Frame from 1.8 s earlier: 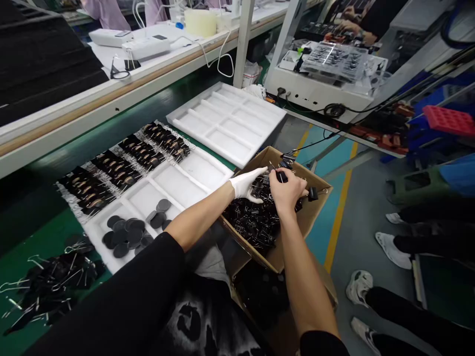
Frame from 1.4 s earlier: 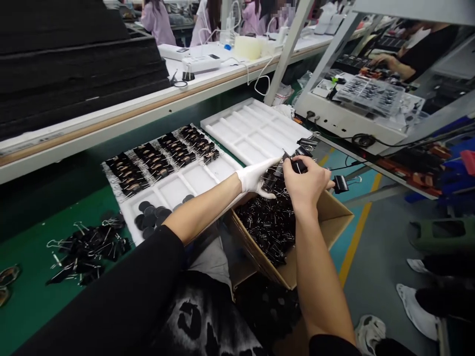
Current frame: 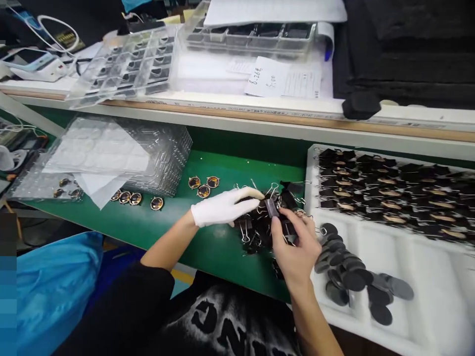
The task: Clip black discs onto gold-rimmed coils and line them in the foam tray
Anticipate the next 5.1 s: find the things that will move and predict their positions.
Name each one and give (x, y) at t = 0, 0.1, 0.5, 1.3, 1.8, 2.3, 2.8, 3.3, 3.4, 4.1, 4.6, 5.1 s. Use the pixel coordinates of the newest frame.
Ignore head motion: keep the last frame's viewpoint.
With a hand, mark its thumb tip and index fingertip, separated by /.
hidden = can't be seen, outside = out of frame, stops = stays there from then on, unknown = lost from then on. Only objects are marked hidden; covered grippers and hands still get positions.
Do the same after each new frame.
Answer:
handful of black binder clips: (273, 212) (267, 211) (261, 207) (264, 214) (264, 214) hidden hidden hidden hidden hidden hidden hidden
gold-rimmed coil: (212, 182) (212, 182) (212, 182) (215, 181) (216, 180) (289, 207) (302, 232) (323, 229) (336, 229) (350, 230) (334, 253) (348, 243)
black disc: hidden hidden hidden hidden hidden hidden (309, 233) (318, 226) (330, 225) (340, 225) (322, 247) (337, 238)
black binder clip: hidden hidden hidden hidden hidden hidden hidden hidden hidden (286, 199) (308, 226) (308, 223)
left hand: (260, 202)/(265, 199) (256, 205)/(261, 194) (248, 217)/(252, 193) (230, 180)/(235, 173) (220, 185)/(213, 175) (283, 213)/(288, 195) (295, 236)/(301, 221) (295, 225)/(311, 200) (291, 202)/(292, 184) (287, 201)/(264, 204) (299, 217)/(279, 230) (293, 230)/(271, 228)
right hand: (273, 218)/(276, 208) (271, 223)/(273, 211) (270, 233)/(273, 215) (313, 240)/(316, 222) (396, 288)/(399, 270) (343, 259)/(336, 250) (325, 248)/(316, 241) (319, 224)/(314, 217) (334, 221)/(329, 216) (343, 221)/(331, 216) (324, 249)/(315, 237) (338, 235)/(328, 227)

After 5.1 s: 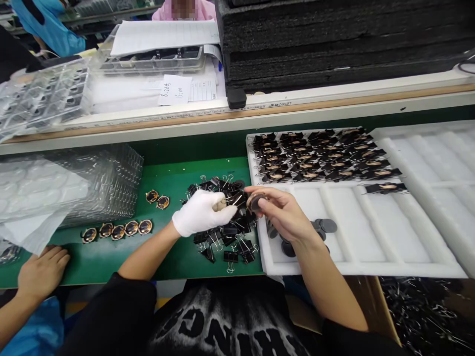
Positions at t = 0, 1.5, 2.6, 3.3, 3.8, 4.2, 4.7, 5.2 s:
gold-rimmed coil: (257, 203) (263, 195) (221, 219) (218, 213) (219, 205) (245, 204) (266, 219) (343, 213)
black disc: (258, 203) (264, 194) (220, 221) (217, 215) (218, 207) (245, 203) (266, 222) (345, 211)
black binder clip: (241, 199) (262, 207) (222, 226) (215, 221) (219, 213) (253, 209) (286, 228) (368, 214)
black binder clip: hidden (235, 186) (218, 198) (206, 196) (208, 193) (234, 201) (254, 213) (328, 216)
left hand: (233, 209)/(214, 213) (234, 178)/(229, 181) (207, 163)/(223, 188) (202, 154)/(206, 188) (205, 156)/(211, 184) (229, 187)/(238, 186) (257, 219)/(254, 210) (257, 233)/(267, 202)
right hand: (256, 200)/(251, 196) (264, 188)/(257, 193) (217, 220)/(212, 210) (215, 214)/(211, 206) (217, 207)/(215, 201) (239, 222)/(259, 188) (261, 225)/(262, 216) (352, 216)/(340, 209)

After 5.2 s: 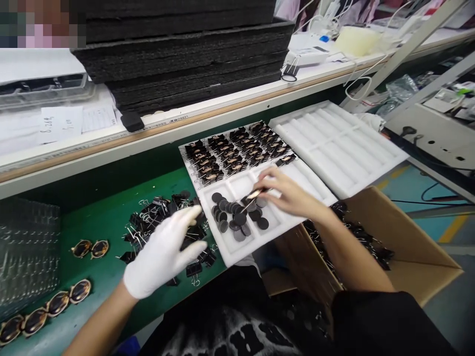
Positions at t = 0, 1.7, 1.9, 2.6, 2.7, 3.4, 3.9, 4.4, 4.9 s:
gold-rimmed coil: (253, 195) (286, 170) stops
black disc: (253, 193) (286, 169) stops
black binder clip: (262, 190) hidden (291, 168) stops
black binder clip: (246, 201) (279, 174) stops
gold-rimmed coil: (99, 248) (102, 253) (102, 252) (158, 222) (158, 223) (184, 195) (175, 228) (177, 219) (187, 195)
black disc: hidden (261, 207) (260, 198) (155, 221) (157, 221) (183, 194) (175, 229) (176, 222) (186, 195)
left hand: (199, 240)/(198, 208) (109, 260)/(107, 248) (108, 259)/(100, 247) (155, 229)/(161, 207) (160, 231)/(165, 205) (168, 221)/(178, 220) (159, 214)/(159, 222) (167, 220)/(150, 234) (177, 219)/(161, 234)
right hand: (259, 194)/(254, 191) (265, 208)/(260, 204) (261, 201)/(259, 191) (153, 223)/(164, 210) (154, 222)/(162, 209) (180, 193)/(181, 191) (174, 229)/(171, 226) (174, 225)/(169, 222) (184, 193)/(184, 192)

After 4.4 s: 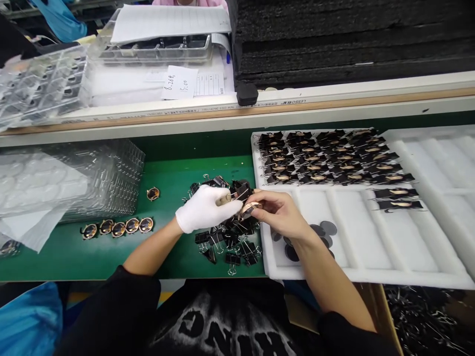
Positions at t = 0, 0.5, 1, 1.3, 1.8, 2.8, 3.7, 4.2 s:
gold-rimmed coil: (250, 208) (263, 186) (258, 188) (290, 176) (260, 193) (244, 208) (238, 218) (252, 210)
black disc: (251, 211) (264, 186) (258, 187) (293, 176) (261, 193) (245, 208) (239, 221) (253, 211)
black binder clip: (243, 193) (250, 195) (252, 190) (286, 188) (267, 205) hidden hidden hidden
black binder clip: hidden hidden hidden hidden hidden hidden (221, 182) (237, 200)
left hand: (236, 202)/(218, 209) (244, 205)/(226, 213) (243, 203)/(228, 215) (223, 177)/(220, 182) (223, 178)/(208, 186) (224, 183)/(208, 193) (217, 171)/(205, 187) (235, 204)/(214, 208)
right hand: (248, 213)/(245, 207) (265, 183)/(262, 181) (258, 186)/(257, 184) (294, 167)/(284, 176) (259, 189)/(253, 193) (242, 211)/(235, 209) (238, 219)/(233, 219) (249, 213)/(243, 205)

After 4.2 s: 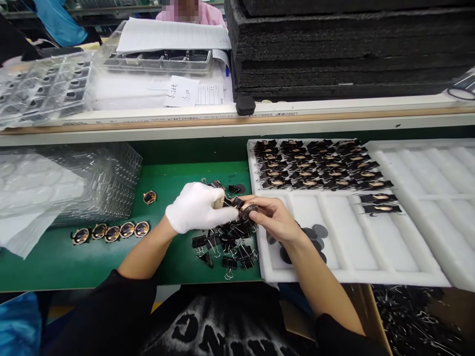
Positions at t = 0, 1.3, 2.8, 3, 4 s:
gold-rimmed coil: (250, 213) (203, 170) (184, 175) (180, 169) (411, 215)
black disc: (251, 214) (202, 169) (183, 173) (179, 167) (413, 213)
black binder clip: hidden (209, 167) (189, 173) (185, 167) (432, 216)
black binder clip: (235, 203) (181, 179) (185, 180) (179, 174) (380, 216)
left hand: (234, 206)/(213, 211) (183, 155)/(172, 171) (174, 165)/(173, 157) (169, 155)/(176, 155) (216, 197)/(218, 192)
right hand: (247, 215)/(241, 208) (210, 176)/(204, 167) (193, 182)/(184, 176) (188, 176)/(183, 172) (392, 218)/(385, 211)

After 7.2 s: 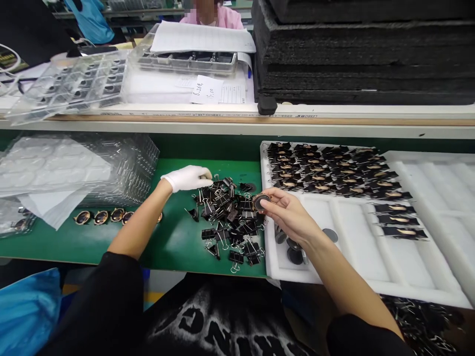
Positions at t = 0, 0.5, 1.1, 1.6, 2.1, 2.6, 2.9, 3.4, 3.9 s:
gold-rimmed coil: (260, 203) (239, 203) (256, 217) (267, 194) (267, 199) (263, 185) (253, 186) (239, 194) (249, 203)
black disc: (261, 202) (240, 204) (257, 222) (271, 198) (269, 204) (266, 191) (255, 191) (244, 205) (254, 211)
black binder clip: (210, 182) (231, 186) (248, 204) (252, 200) (259, 207) (270, 179) (264, 181) (255, 198) (262, 205)
black binder clip: hidden hidden hidden hidden hidden hidden (215, 180) (241, 185) (244, 200)
left hand: (212, 184)/(209, 184) (225, 178)/(220, 183) (242, 218)/(220, 209) (240, 205)/(220, 206) (248, 214)/(229, 216) (221, 168)/(218, 167) (219, 172)/(210, 177) (233, 177)/(226, 192) (241, 209)/(221, 205)
right hand: (260, 202)/(261, 196) (239, 205)/(237, 197) (252, 223)/(251, 218) (263, 200)/(258, 198) (265, 208)/(259, 200) (264, 189)/(262, 175) (254, 187)/(257, 182) (240, 206)/(242, 196) (249, 215)/(248, 207)

